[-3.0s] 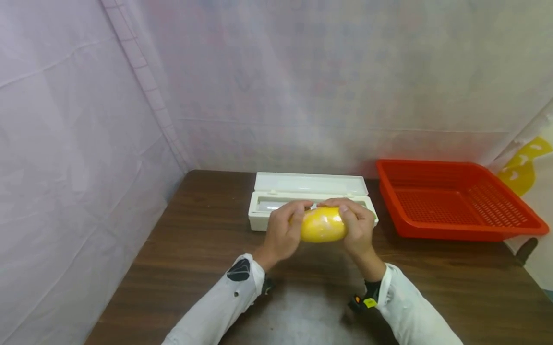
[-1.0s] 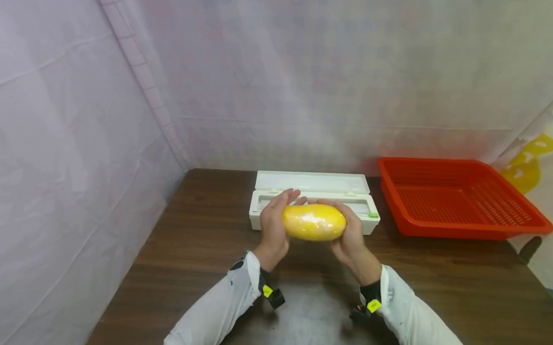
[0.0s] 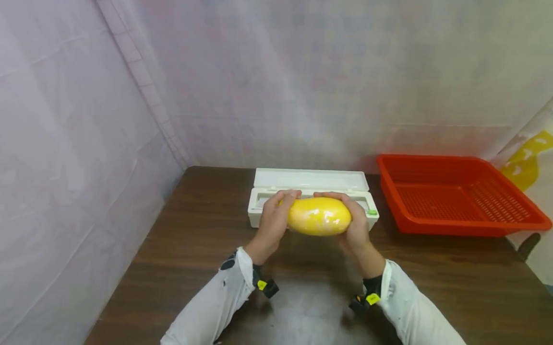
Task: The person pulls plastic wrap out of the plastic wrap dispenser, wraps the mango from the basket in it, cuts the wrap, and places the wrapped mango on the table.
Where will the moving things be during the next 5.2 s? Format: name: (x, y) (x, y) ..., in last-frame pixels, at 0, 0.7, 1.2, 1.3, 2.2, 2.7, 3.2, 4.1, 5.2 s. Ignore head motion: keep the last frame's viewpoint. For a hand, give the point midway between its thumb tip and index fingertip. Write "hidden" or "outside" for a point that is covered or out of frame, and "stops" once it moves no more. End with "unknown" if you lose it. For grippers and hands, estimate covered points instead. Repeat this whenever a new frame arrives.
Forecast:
yellow mango in plastic wrap: (318, 217) (310, 208) (312, 210) (312, 211) (308, 212) (308, 213) (313, 208) (310, 225) (311, 251)
left hand: (295, 194) (297, 194) (299, 196) (297, 195) (281, 191) (283, 196) (295, 197) (295, 226) (297, 252)
right hand: (328, 195) (323, 194) (321, 198) (322, 197) (327, 193) (326, 194) (328, 197) (328, 226) (324, 251)

